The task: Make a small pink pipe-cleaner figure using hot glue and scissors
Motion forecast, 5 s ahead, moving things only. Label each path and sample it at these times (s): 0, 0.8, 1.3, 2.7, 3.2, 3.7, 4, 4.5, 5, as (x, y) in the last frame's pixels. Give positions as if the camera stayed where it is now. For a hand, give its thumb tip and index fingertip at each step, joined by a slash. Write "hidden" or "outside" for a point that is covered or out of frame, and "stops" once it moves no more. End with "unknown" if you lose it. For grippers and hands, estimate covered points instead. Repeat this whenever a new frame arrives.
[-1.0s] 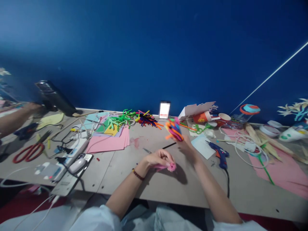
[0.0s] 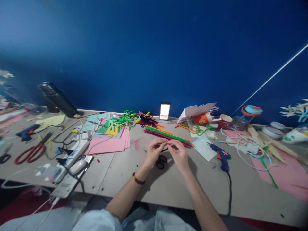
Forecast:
left hand: (166, 144)/(166, 142) (169, 148)/(167, 137) (169, 145)/(169, 145) (169, 149)/(171, 148) (171, 148)/(171, 149) (170, 147)/(171, 150) (168, 145)/(168, 151) stops

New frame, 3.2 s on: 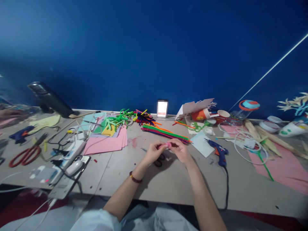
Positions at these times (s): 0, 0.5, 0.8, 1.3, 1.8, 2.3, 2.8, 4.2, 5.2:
left hand: (168, 145)/(169, 147) (168, 145)/(168, 148) (165, 143)/(166, 149) (164, 142)/(164, 148) (165, 143)/(165, 150) (167, 145)/(166, 151) (166, 145)/(165, 150) (169, 146)/(170, 147) (166, 147)/(164, 153)

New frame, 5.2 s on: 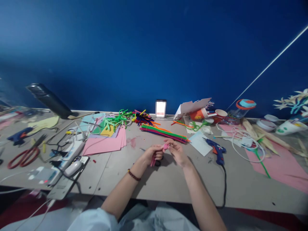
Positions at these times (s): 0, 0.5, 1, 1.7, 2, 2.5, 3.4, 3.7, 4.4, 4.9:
left hand: (164, 147)/(162, 152) (164, 147)/(163, 152) (166, 145)/(166, 151) (166, 145)/(166, 150) (166, 145)/(165, 151) (166, 146)/(165, 151) (166, 146)/(163, 151) (165, 143)/(165, 149) (165, 144)/(166, 143) (165, 144)/(165, 144)

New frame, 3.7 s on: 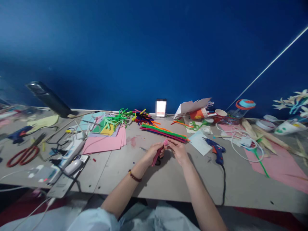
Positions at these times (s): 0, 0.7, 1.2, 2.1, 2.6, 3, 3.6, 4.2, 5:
left hand: (165, 142)/(165, 149) (165, 143)/(166, 142) stops

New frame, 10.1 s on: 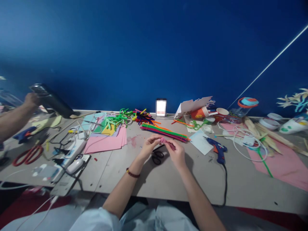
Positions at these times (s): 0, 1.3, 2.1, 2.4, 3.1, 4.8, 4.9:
left hand: (161, 140)/(163, 138) (163, 141)/(163, 140) (165, 146)/(164, 144) (167, 146)/(167, 142) stops
right hand: (166, 143)/(165, 143) (168, 144)/(166, 144) (167, 145)/(165, 144) (166, 146)/(164, 143) (166, 144)/(166, 143) (214, 152)/(221, 159) unknown

